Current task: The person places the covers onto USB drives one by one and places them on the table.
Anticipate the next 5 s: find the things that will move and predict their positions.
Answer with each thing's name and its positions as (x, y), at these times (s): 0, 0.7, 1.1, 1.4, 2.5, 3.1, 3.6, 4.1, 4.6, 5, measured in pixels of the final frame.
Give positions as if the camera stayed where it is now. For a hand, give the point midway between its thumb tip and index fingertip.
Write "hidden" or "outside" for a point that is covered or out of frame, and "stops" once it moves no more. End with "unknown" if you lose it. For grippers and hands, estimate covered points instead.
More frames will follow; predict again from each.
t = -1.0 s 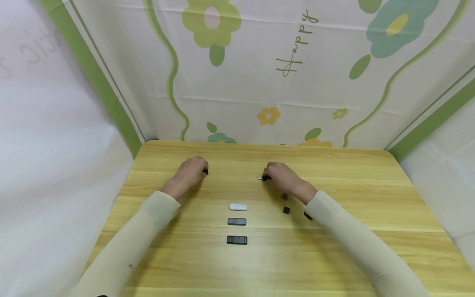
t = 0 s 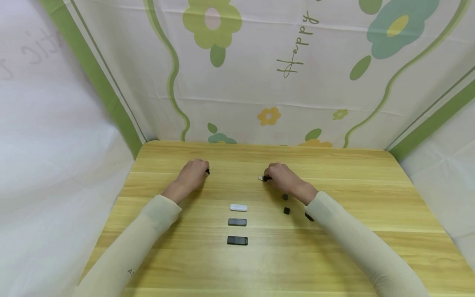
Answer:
glossy rounded black USB drive: (266, 178) (266, 180) (263, 181) (261, 181) (252, 188) (250, 188) stops
rounded black USB cap: (208, 172) (213, 174) (218, 177) (223, 177) (234, 186) (237, 187) stops
left hand: (206, 174) (212, 178) (217, 180) (222, 181) (234, 189) (237, 191) stops
right hand: (268, 182) (265, 184) (262, 184) (261, 184) (250, 191) (248, 192) stops

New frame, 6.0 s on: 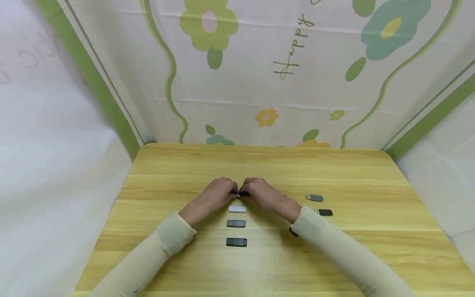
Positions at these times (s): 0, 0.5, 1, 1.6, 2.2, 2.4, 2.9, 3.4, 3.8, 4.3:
left hand: (235, 196) (232, 199) (234, 198) (254, 198) (277, 209) (280, 212) (282, 218) (284, 211) stops
right hand: (240, 197) (239, 199) (243, 199) (274, 201) (301, 209) (309, 213) (318, 215) (324, 216) (322, 217) (318, 217)

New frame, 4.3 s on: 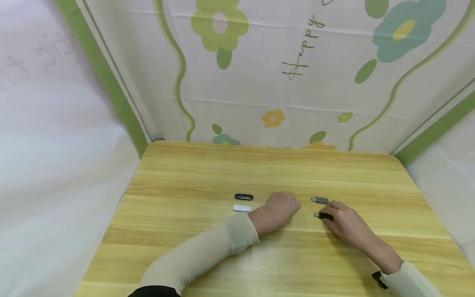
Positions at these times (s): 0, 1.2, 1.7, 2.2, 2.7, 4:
matte rectangular black USB drive: (324, 215) (308, 216) (308, 217) (307, 217) stops
right hand: (323, 219) (308, 220) (307, 221) (304, 220) stops

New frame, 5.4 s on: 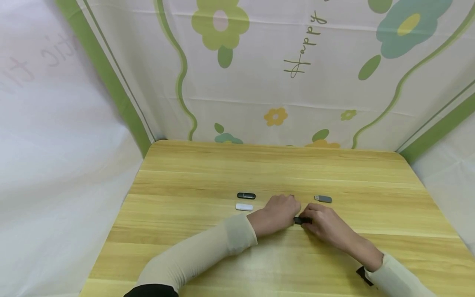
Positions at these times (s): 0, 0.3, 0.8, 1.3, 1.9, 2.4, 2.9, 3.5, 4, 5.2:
gray USB drive: (324, 199) (324, 199) (324, 199) (323, 199) (324, 199) (324, 199) (322, 200) (314, 201) (309, 200) (307, 201)
left hand: (293, 220) (289, 217) (287, 198) (292, 200) (292, 199) (292, 199) (291, 198) (290, 199) (294, 199) (295, 200)
right hand: (302, 225) (305, 223) (318, 208) (324, 202) (325, 203) (325, 203) (323, 204) (314, 205) (310, 204) (307, 205)

